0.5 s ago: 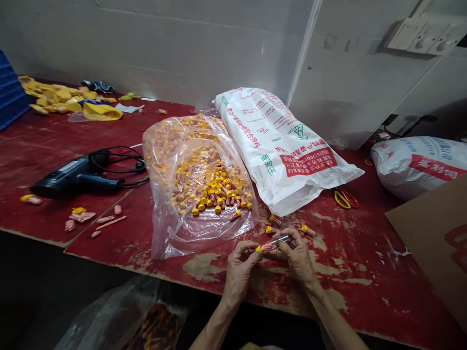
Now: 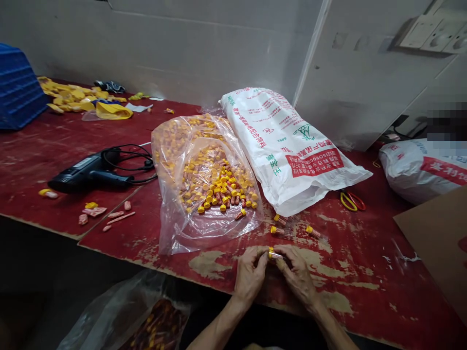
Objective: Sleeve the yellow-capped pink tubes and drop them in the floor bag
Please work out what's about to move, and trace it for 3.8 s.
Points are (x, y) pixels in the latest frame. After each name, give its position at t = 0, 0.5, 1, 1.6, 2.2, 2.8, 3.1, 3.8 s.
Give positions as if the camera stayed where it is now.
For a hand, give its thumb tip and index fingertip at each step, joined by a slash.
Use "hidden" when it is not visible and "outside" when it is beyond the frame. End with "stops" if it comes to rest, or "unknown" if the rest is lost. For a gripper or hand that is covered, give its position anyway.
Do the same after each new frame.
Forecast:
yellow-capped pink tube: (274, 254) (291, 241) stops
yellow-capped pink tube: hidden hidden (247, 250) (265, 243) (256, 256) (258, 245) stops
yellow-capped pink tube: hidden hidden hidden hidden hidden (220, 211) (237, 232) (270, 256)
clear plastic sleeve: (279, 256) (296, 244) stops
clear plastic sleeve: hidden hidden hidden hidden (260, 258) (263, 249) (263, 249) hidden
left hand: (264, 252)/(271, 249) (241, 211)/(245, 208) (248, 250)/(240, 244) (264, 245)/(257, 238) (252, 246)/(258, 250) (222, 212)/(221, 211) (238, 236)/(235, 233) (268, 257)/(267, 251)
right hand: (277, 257)/(273, 250) (298, 230)/(293, 226) (286, 189)/(285, 187) (288, 250)/(281, 241) (262, 263)/(257, 252) (303, 196)/(301, 193) (301, 197)/(301, 195) (278, 262)/(271, 253)

